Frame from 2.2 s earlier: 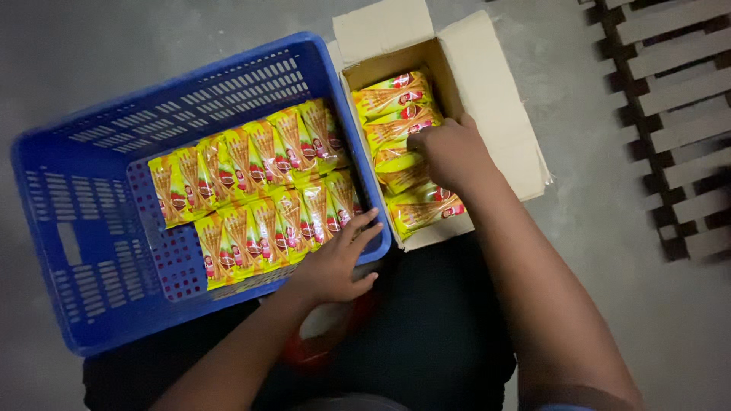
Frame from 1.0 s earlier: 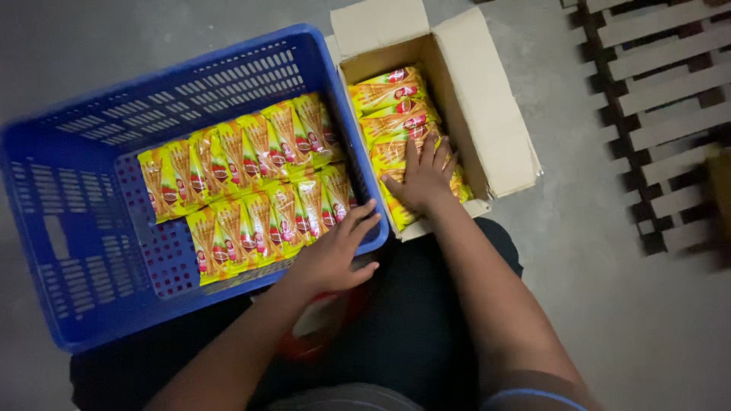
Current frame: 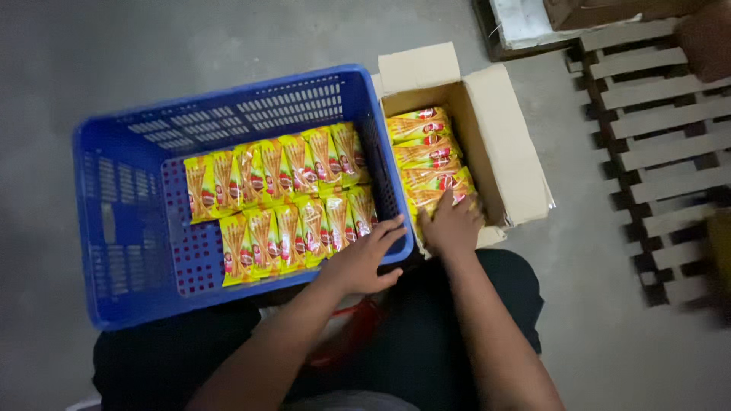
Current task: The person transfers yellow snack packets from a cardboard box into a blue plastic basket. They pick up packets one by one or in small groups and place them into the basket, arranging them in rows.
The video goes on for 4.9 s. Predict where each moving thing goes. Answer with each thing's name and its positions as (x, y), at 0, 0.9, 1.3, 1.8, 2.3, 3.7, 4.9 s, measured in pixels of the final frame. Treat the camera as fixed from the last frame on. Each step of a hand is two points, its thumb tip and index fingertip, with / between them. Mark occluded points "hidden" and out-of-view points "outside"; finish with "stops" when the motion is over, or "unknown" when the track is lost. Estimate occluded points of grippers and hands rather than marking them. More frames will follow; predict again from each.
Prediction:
blue plastic basket: (242, 196) (252, 195) (263, 195) (277, 190) (288, 186) (236, 205) (236, 205)
yellow snack packet: (199, 188) (199, 188) (199, 188) (219, 183) (208, 186) (470, 277) (422, 183)
left hand: (401, 275)/(407, 231) (172, 272)/(178, 267) (179, 221)/(178, 229) (227, 205)/(227, 206) (216, 200)/(220, 205) (392, 302)/(410, 259) (395, 280)/(421, 247)
right hand: (419, 211)/(452, 192) (347, 244)/(347, 230) (355, 248)/(358, 250) unknown

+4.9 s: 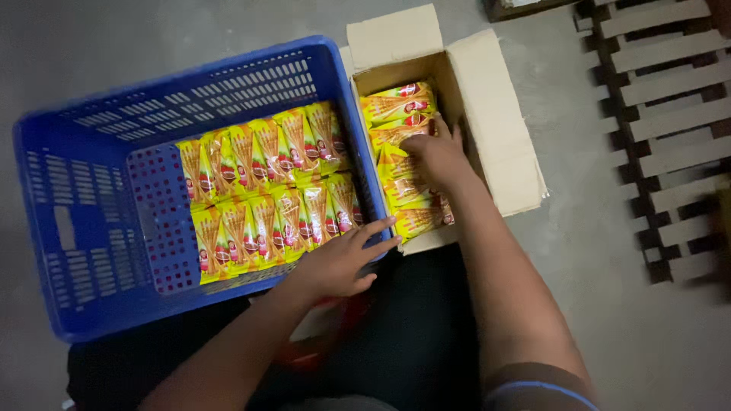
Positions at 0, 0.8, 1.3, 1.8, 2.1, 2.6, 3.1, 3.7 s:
left hand: (372, 276)/(400, 240) (374, 276)/(401, 239) (374, 279)/(400, 240) (374, 278)/(401, 241) (373, 278)/(398, 239) (374, 279)/(392, 230) (374, 281)/(392, 232) (363, 278)/(364, 259)
right hand: (423, 163)/(403, 152) (377, 157)/(418, 123) (382, 149)/(433, 118) (377, 157)/(435, 129) (371, 163)/(426, 129) (381, 158)/(426, 131) (407, 230)/(421, 181) (414, 227)/(414, 208)

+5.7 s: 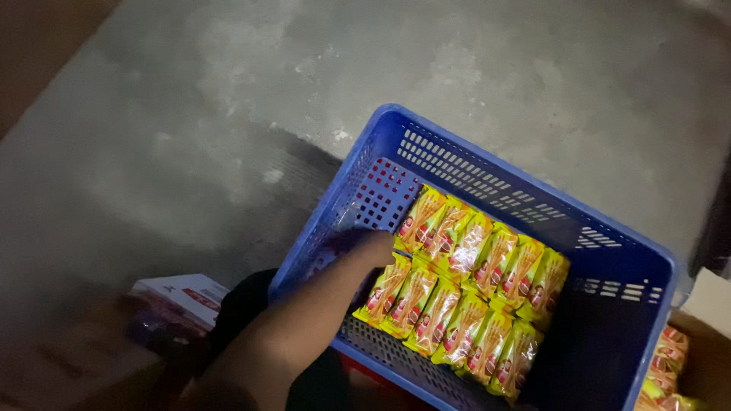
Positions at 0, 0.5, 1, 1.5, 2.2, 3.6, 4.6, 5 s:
yellow snack packet: (383, 289) (391, 262) (465, 355) outside outside (646, 348) (663, 360) (657, 352)
left hand: (396, 261)/(388, 251) (393, 239)/(378, 242) (440, 345)/(430, 345) outside outside outside outside outside

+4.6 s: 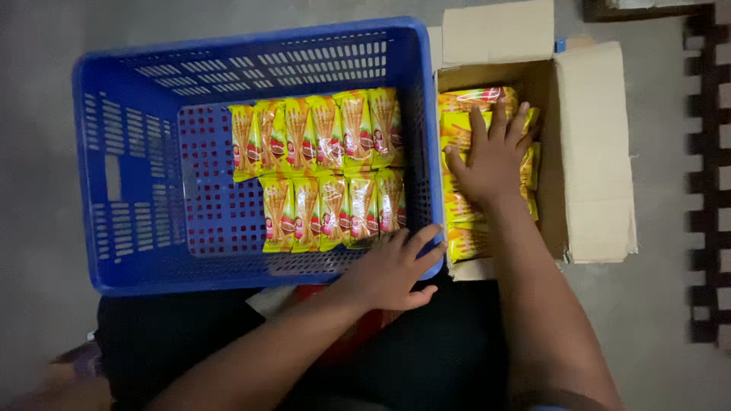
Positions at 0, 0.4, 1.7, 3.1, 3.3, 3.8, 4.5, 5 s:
blue plastic basket: (260, 158) (260, 158) (260, 158) (260, 158) (260, 158) (278, 161) stops
yellow snack packet: (485, 131) (482, 127) (478, 132) (482, 175) stops
left hand: (434, 288)/(445, 248) (433, 287)/(445, 246) (430, 288)/(443, 247) (257, 270)/(264, 260) (183, 264)/(191, 253) (218, 185)/(224, 189) (259, 165)/(244, 155) (252, 161)/(240, 163)
right hand: (447, 152)/(478, 107) (476, 166)/(473, 123) (493, 160)/(487, 131) (449, 253)/(442, 246) (402, 265)/(391, 250) (361, 255)/(364, 246) (374, 257)/(371, 246) (371, 256)/(367, 245)

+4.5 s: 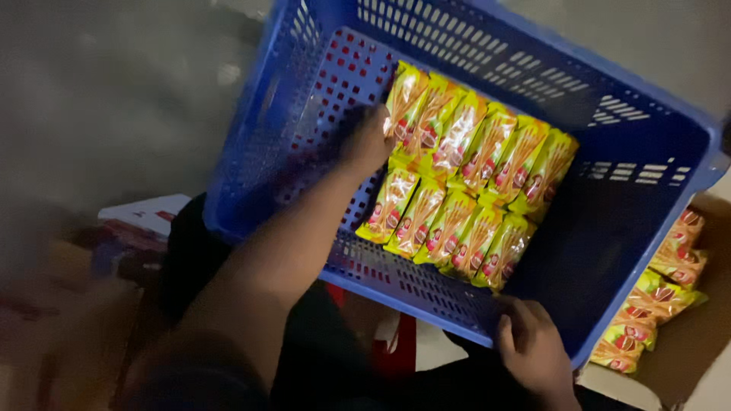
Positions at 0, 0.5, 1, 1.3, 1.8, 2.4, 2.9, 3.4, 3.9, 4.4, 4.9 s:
blue plastic basket: (457, 166) (456, 164) (458, 170) (448, 172) (446, 178) (442, 183) stops
yellow snack packet: (403, 104) (403, 106) (429, 108) (411, 124) (451, 326) outside outside (711, 234) (684, 228) (709, 239) (705, 240)
left hand: (394, 137)/(387, 120) (393, 131)/(381, 127) (415, 110)/(417, 103) (382, 128)/(378, 111) (420, 335)/(433, 281) outside (528, 392)/(599, 390) (538, 389)/(599, 388) stops
right hand: (504, 318)/(495, 299) (504, 318)/(495, 299) (502, 317)/(499, 300) (502, 316)/(494, 302) (498, 321)/(500, 310) outside/(584, 403) outside outside (667, 220)/(670, 209) (646, 240)/(686, 209) (643, 242)/(692, 211)

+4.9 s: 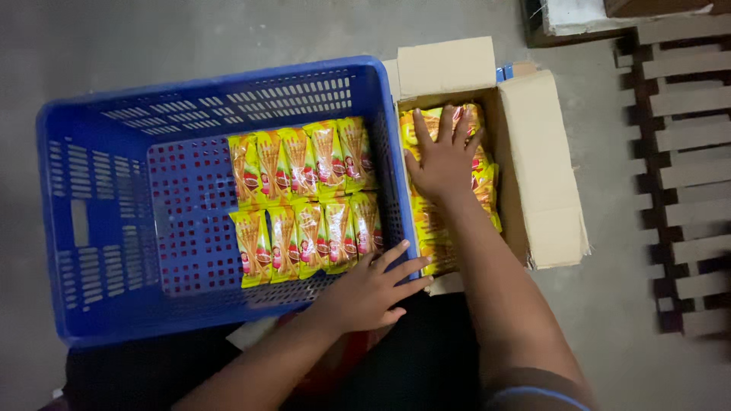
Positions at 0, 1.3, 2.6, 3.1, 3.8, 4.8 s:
blue plastic basket: (226, 201) (226, 201) (226, 201) (250, 186) (259, 185) (176, 267)
yellow snack packet: (252, 247) (252, 247) (252, 247) (252, 247) (273, 250) (282, 321)
left hand: (401, 311)/(430, 281) (397, 310)/(427, 280) (201, 307)/(203, 294) (233, 242)/(233, 237) (258, 223)/(256, 207) (238, 338)/(225, 309)
right hand: (405, 154)/(416, 114) (432, 183)/(441, 145) (372, 269)/(360, 268) (371, 274)/(370, 261) (393, 279)/(386, 269) (353, 315)/(350, 273)

